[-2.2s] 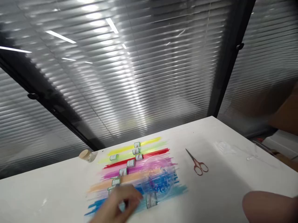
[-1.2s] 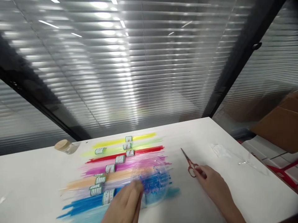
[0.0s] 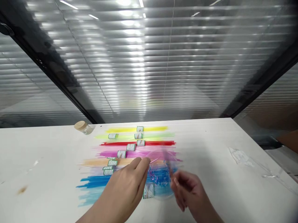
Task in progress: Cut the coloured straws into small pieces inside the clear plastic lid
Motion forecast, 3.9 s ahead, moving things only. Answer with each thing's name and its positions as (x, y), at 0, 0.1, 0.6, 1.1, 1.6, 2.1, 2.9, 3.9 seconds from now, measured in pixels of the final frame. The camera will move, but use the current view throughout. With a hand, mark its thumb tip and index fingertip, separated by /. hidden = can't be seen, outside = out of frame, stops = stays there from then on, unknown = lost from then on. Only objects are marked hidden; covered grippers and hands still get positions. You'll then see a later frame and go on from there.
rose-gold scissors: (171, 172) (171, 172) (174, 171) (182, 163) (175, 181) (173, 183) (172, 193) (171, 194)
pale purple straw: (153, 161) (153, 161) (155, 158) (156, 159) (157, 162) (160, 166) (162, 176) (161, 176)
left hand: (144, 167)/(147, 172) (144, 167)/(147, 172) (148, 164)/(150, 168) (149, 166)/(152, 166) (150, 169)/(152, 173) (153, 175)/(154, 179) (154, 182)/(154, 191) (154, 180)/(155, 188)
right hand: (172, 176)/(175, 188) (170, 180)/(175, 193) (174, 178)/(178, 192) (181, 171)/(182, 181) (176, 200)/(181, 200) (174, 198)/(179, 199) (175, 204)/(176, 216) (172, 199)/(173, 217)

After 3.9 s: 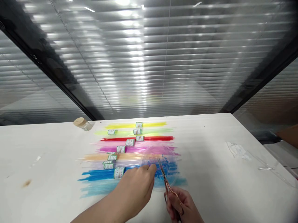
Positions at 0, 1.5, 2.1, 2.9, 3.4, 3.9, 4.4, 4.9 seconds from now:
pale purple straw: (158, 169) (158, 169) (162, 173) (161, 172) (157, 170) (158, 170) (159, 169) (161, 175)
left hand: (150, 174)/(152, 180) (152, 175)/(151, 182) (152, 179)/(155, 184) (154, 177)/(155, 182) (146, 175)/(148, 183) (139, 179)/(147, 185) (143, 177)/(148, 182) (142, 186)/(151, 193)
right hand: (168, 190)/(170, 207) (175, 199)/(171, 209) (174, 200)/(170, 209) (169, 197)/(172, 209) (171, 192)/(172, 208) (181, 197)/(174, 212) (184, 197)/(172, 212) (177, 201)/(170, 211)

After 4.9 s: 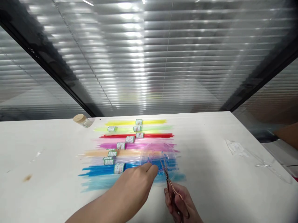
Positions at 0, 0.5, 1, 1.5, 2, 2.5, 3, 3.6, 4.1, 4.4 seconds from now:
pale purple straw: (161, 170) (161, 171) (161, 172) (159, 167) (159, 167) (159, 166) (161, 168) (160, 168) (159, 164) (160, 165)
left hand: (142, 181)/(150, 187) (143, 180)/(151, 188) (141, 181)/(151, 187) (138, 177)/(149, 181) (140, 176)/(150, 178) (141, 174)/(151, 178) (143, 178)/(152, 183) (146, 177)/(153, 181) (139, 176)/(156, 173) (138, 179)/(156, 176)
right hand: (177, 195)/(169, 205) (171, 196)/(170, 203) (166, 196)/(173, 202) (166, 190)/(171, 202) (174, 193)/(170, 205) (180, 192)/(171, 204) (171, 194)/(167, 205) (167, 192)/(169, 205) (175, 191)/(169, 202) (178, 194)/(172, 204)

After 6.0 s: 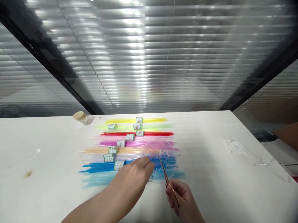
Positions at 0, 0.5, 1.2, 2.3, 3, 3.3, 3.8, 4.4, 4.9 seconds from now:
rose-gold scissors: (167, 178) (173, 177) (167, 180) (171, 177) (166, 180) (167, 181) (167, 180) (170, 177) (170, 178)
left hand: (142, 176)/(152, 180) (143, 173)/(150, 181) (149, 182)/(159, 181) (143, 177)/(156, 178) (148, 181)/(156, 187) (148, 178)/(156, 186) (148, 180)/(158, 185) (139, 178)/(154, 174) (143, 182)/(155, 177)
right hand: (165, 187)/(172, 199) (180, 190)/(171, 199) (173, 192)/(168, 201) (177, 190)/(170, 200) (170, 193)/(170, 201) (171, 193)/(169, 201) (171, 193)/(169, 201) (173, 188)/(169, 199) (177, 192)/(170, 202)

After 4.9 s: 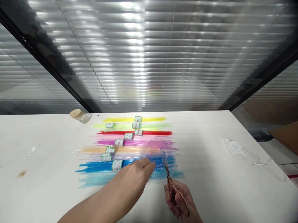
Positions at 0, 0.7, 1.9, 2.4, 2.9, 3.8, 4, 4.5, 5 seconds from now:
left hand: (141, 183)/(154, 177) (148, 180)/(161, 179) (144, 180)/(155, 177) (146, 175)/(154, 176) (148, 177)/(156, 179) (148, 168)/(146, 178) (147, 169)/(145, 177) (148, 167)/(146, 176) (144, 170)/(146, 178)
right hand: (176, 193)/(169, 202) (171, 194)/(168, 201) (165, 190)/(169, 202) (169, 194)/(167, 202) (168, 194)/(167, 204) (167, 190)/(168, 202) (166, 187)/(168, 202) (172, 195)/(169, 205) (161, 196)/(170, 202)

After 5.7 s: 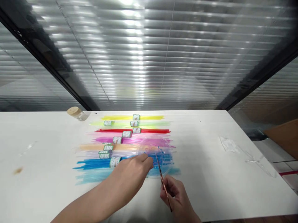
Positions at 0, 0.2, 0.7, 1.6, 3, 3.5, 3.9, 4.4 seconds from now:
left hand: (137, 169)/(145, 175) (136, 169)/(145, 174) (147, 165)/(147, 173) (145, 165)/(145, 172) (150, 166)/(147, 172) stops
right hand: (158, 190)/(164, 196) (160, 190)/(165, 196) (162, 187)/(165, 196) (162, 192)/(166, 198) (160, 189)/(166, 198) (163, 193)/(165, 200) (165, 192)/(166, 199) (172, 197)/(163, 203)

